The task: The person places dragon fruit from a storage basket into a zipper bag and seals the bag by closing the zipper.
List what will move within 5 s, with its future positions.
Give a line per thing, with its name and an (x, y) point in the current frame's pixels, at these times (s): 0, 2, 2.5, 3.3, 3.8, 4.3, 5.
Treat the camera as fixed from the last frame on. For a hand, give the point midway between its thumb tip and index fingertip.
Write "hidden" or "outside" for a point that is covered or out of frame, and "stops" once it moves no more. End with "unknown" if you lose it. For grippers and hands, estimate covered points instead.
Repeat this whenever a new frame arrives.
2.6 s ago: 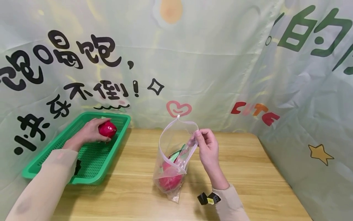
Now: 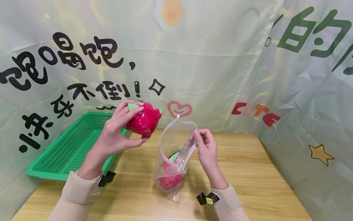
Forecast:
pink dragon fruit: (142, 119) (193, 157) (185, 147) (183, 134) (180, 139) (179, 141) (177, 144)
clear zipper bag: (175, 160) (172, 167) (173, 170) (174, 164) stops
left hand: (148, 125) (194, 171) (188, 157) (184, 140) (182, 145) (181, 148) (180, 151)

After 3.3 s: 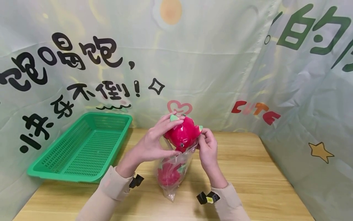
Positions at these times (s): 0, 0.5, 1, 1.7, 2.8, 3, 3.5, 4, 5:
pink dragon fruit: (183, 133) (180, 138) (179, 140) (177, 143) (183, 152) (184, 151) (184, 149) (184, 144) (181, 142)
left hand: (184, 139) (182, 144) (181, 147) (180, 150) (188, 163) (188, 163) (187, 156) (177, 146) (170, 141)

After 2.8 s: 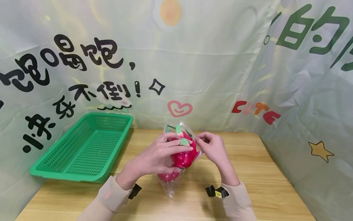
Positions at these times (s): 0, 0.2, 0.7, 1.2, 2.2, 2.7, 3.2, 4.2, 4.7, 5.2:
pink dragon fruit: (183, 151) (184, 151) (184, 149) (184, 144) (181, 142) (180, 140) (181, 139) (186, 136) (179, 140) (176, 143)
clear zipper bag: (174, 166) (175, 166) (174, 165) (176, 161) (175, 160) (171, 159) (171, 160) (172, 160) (169, 160) (166, 162)
left hand: (188, 162) (188, 162) (187, 156) (178, 146) (170, 141) (167, 138) (166, 136) (169, 141) (168, 138) (164, 137)
right hand: (199, 139) (199, 135) (197, 134) (201, 132) (195, 131) (182, 143) (181, 143) (185, 137) (179, 143) (178, 144)

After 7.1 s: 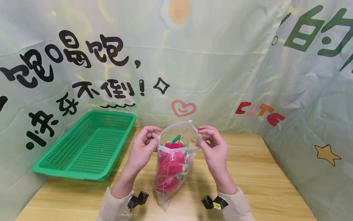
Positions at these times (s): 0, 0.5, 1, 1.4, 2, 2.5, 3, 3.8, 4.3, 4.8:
pink dragon fruit: (173, 158) (176, 160) (171, 163) (171, 164) (172, 164) (167, 163) (165, 159) (161, 162) (154, 164) (155, 162)
clear zipper bag: (174, 163) (176, 162) (174, 160) (175, 160) (176, 160) (176, 159) (175, 157) (173, 159) (166, 161) (168, 160)
pink dragon fruit: (167, 182) (168, 180) (165, 177) (164, 178) (164, 178) (163, 176) (163, 176) (164, 178) hidden hidden
left hand: (162, 136) (164, 138) (158, 131) (157, 132) (159, 133) (153, 132) (147, 139) (149, 130) (199, 138) (201, 135)
right hand: (202, 136) (201, 135) (192, 147) (205, 140) (206, 131) (208, 134) (209, 135) (203, 138) stops

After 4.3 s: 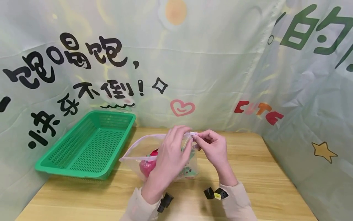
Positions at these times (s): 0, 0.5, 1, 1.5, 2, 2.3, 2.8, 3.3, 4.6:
pink dragon fruit: (152, 162) (153, 160) (152, 160) (152, 160) (151, 161) (151, 161) (160, 164) (165, 163) (168, 159)
clear zipper bag: (163, 158) (166, 158) (165, 159) (166, 160) (167, 160) (167, 160) (168, 159) (169, 159) (172, 159)
left hand: (195, 136) (197, 133) (198, 134) (196, 135) (193, 136) (190, 137) (186, 138) (183, 138) (173, 139)
right hand: (198, 138) (200, 138) (200, 137) (199, 137) (200, 137) (200, 137) (200, 137) (202, 136) (206, 134)

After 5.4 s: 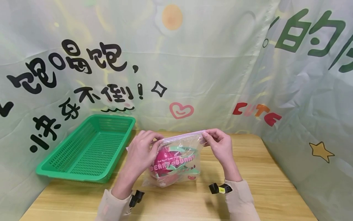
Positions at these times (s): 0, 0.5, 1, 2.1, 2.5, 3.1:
left hand: (165, 141) (163, 141) (159, 141) (151, 140) (148, 139) unknown

